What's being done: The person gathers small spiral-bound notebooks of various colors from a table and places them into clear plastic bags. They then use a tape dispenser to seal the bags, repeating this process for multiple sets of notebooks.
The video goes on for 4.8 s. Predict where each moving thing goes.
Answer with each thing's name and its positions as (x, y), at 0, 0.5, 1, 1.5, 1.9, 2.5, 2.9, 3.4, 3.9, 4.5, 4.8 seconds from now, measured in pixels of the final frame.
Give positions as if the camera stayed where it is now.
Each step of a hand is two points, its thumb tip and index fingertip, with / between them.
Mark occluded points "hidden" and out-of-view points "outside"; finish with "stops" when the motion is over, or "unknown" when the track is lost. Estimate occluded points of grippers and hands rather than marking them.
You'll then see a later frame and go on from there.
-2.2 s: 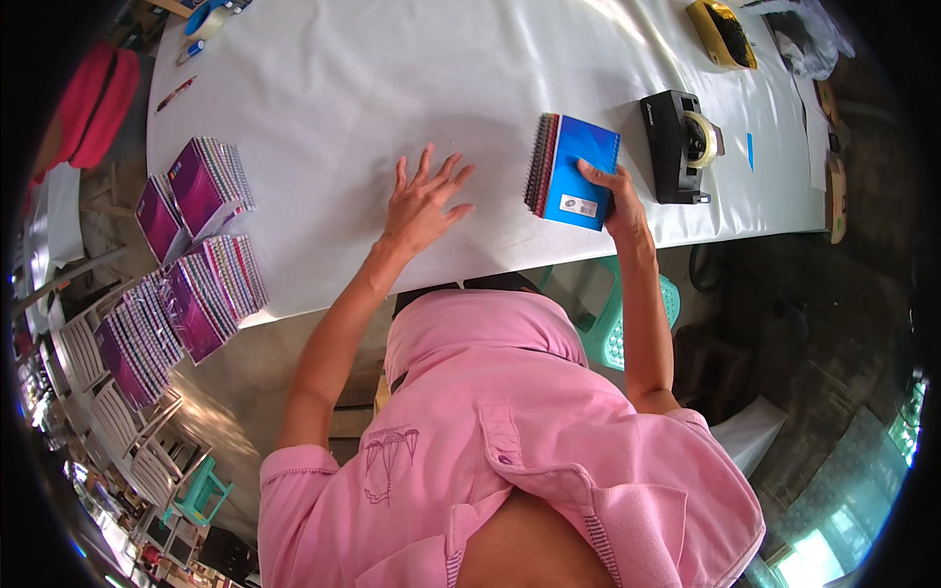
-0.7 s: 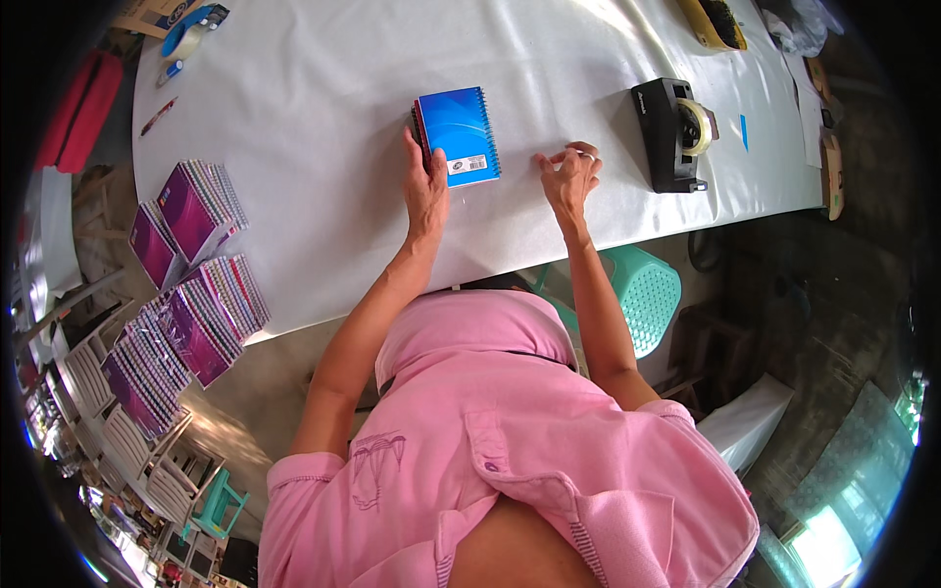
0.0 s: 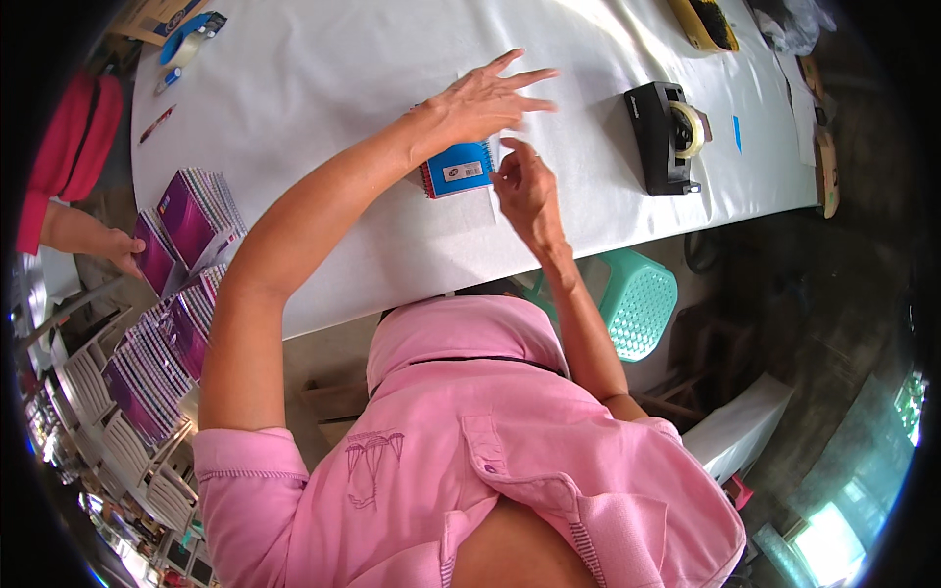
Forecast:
clear plastic wrapper: (488, 198) (471, 182) (457, 160) (450, 158) (450, 154) (454, 150) (457, 154) (454, 165) (443, 163) (449, 160) (458, 165)
left hand: (490, 115)/(546, 99) (451, 139)/(399, 123) (367, 215)/(344, 185) (434, 226)/(427, 186) (437, 135)/(470, 115) (443, 147)/(473, 135) (452, 141)/(481, 129) (429, 141)/(494, 79) (419, 141)/(492, 78) (437, 141)/(494, 82) (441, 144)/(500, 82)
right hand: (495, 175)/(501, 146) (475, 204)/(458, 192) (470, 170)/(456, 166) (438, 179)/(450, 172) (440, 170)/(441, 166) (480, 180)/(465, 171) (485, 181)/(465, 175) (693, 172)/(694, 166) (694, 187)/(688, 185) (545, 145)/(556, 146) (465, 154)/(472, 140)

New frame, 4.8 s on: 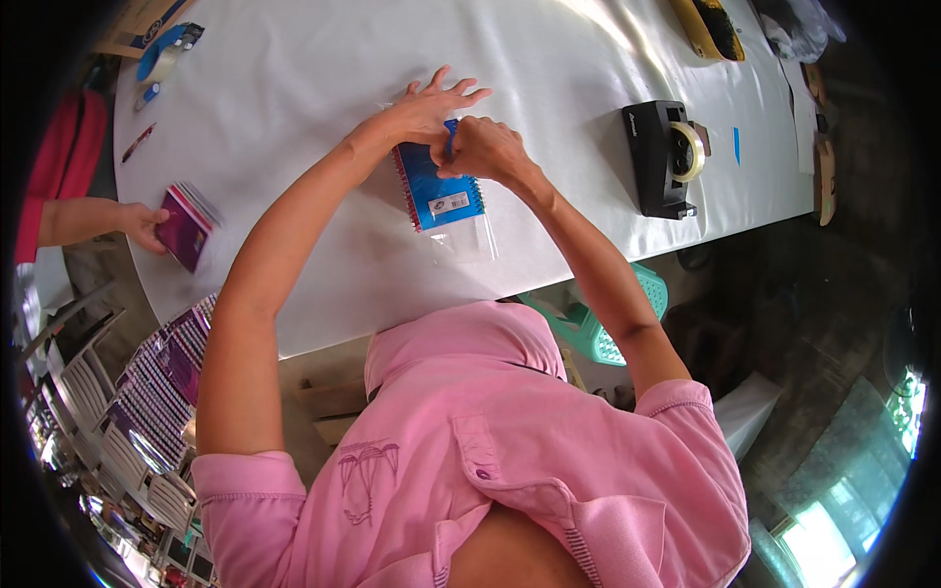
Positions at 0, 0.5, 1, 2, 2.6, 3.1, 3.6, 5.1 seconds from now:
stack of small spiral notebooks with blue cover: (440, 179) (440, 179) (439, 172) (433, 152) (434, 142) (433, 139) (439, 153) (436, 156)
clear plastic wrapper: (444, 187) (441, 182) (439, 177) (435, 158) (436, 151) (432, 148) (436, 159) (441, 156)
left hand: (426, 162)/(489, 93) (447, 132)/(468, 78) (434, 208)/(387, 136) (436, 177)/(390, 109) (414, 176)/(423, 142) (419, 142)/(418, 99) (407, 158)/(423, 129) (396, 185)/(442, 138)
right hand: (451, 177)/(459, 161) (447, 188)/(495, 168) (451, 207)/(479, 138) (443, 185)/(461, 117) (445, 196)/(458, 142) (448, 134)/(461, 120) (452, 143)/(443, 132) (488, 163)/(480, 179)

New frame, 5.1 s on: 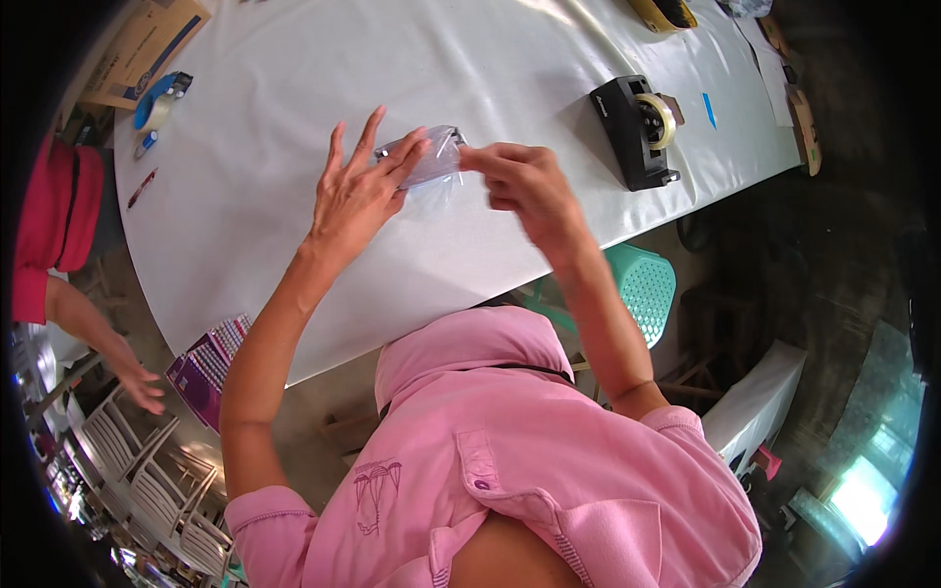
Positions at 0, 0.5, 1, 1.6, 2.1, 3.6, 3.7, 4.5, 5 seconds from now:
stack of small spiral notebooks with blue cover: (423, 159) (437, 160) (446, 151) (405, 161) (406, 163) (404, 161) (404, 159) (409, 160) (411, 166)
clear plastic wrapper: (428, 159) (437, 160) (446, 151) (405, 165) (407, 167) (404, 155) (404, 154) (408, 156) (411, 166)
left hand: (391, 191)/(426, 142) (422, 172)/(430, 122) (442, 158)/(440, 68) (365, 150)/(350, 111) (379, 212)/(373, 177) (388, 177)/(397, 155) (390, 174)/(397, 148) (391, 157)/(407, 147) (381, 197)/(405, 155)
right hand: (468, 153)/(465, 171) (437, 180)/(440, 203) (440, 189)/(396, 166) (463, 160)/(442, 149) (440, 194)/(435, 154) (419, 172)/(424, 156) (419, 165)/(426, 150) (422, 154)/(412, 139) (464, 158)/(416, 167)

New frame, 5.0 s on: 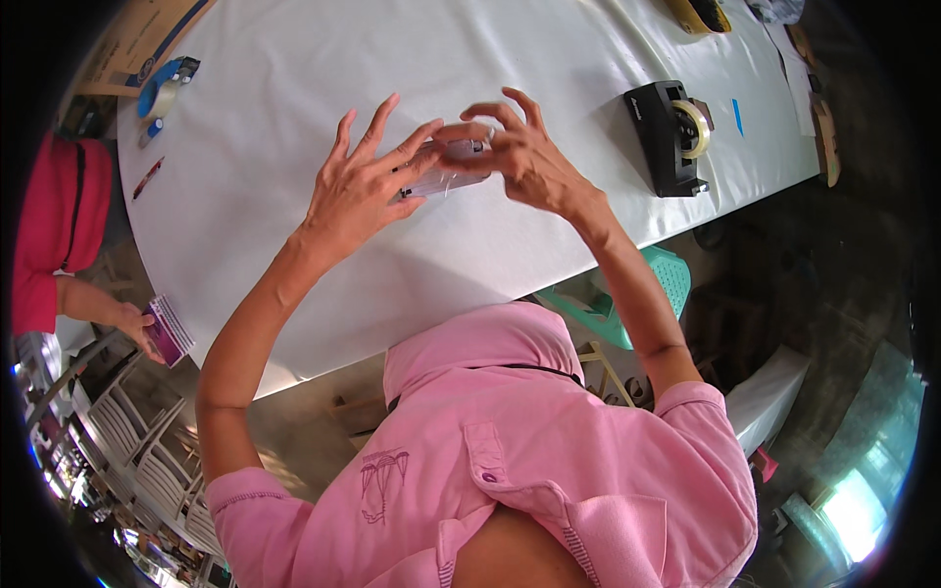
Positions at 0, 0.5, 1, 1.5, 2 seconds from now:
left hand: (410, 197)/(437, 155) (392, 195)/(442, 147) (388, 193)/(435, 149) (410, 193)/(450, 151) (451, 169)/(451, 127)
right hand: (498, 159)/(448, 167) (701, 171)/(697, 170) (695, 197)/(696, 197) (444, 194)/(456, 215) (446, 186)/(461, 201)

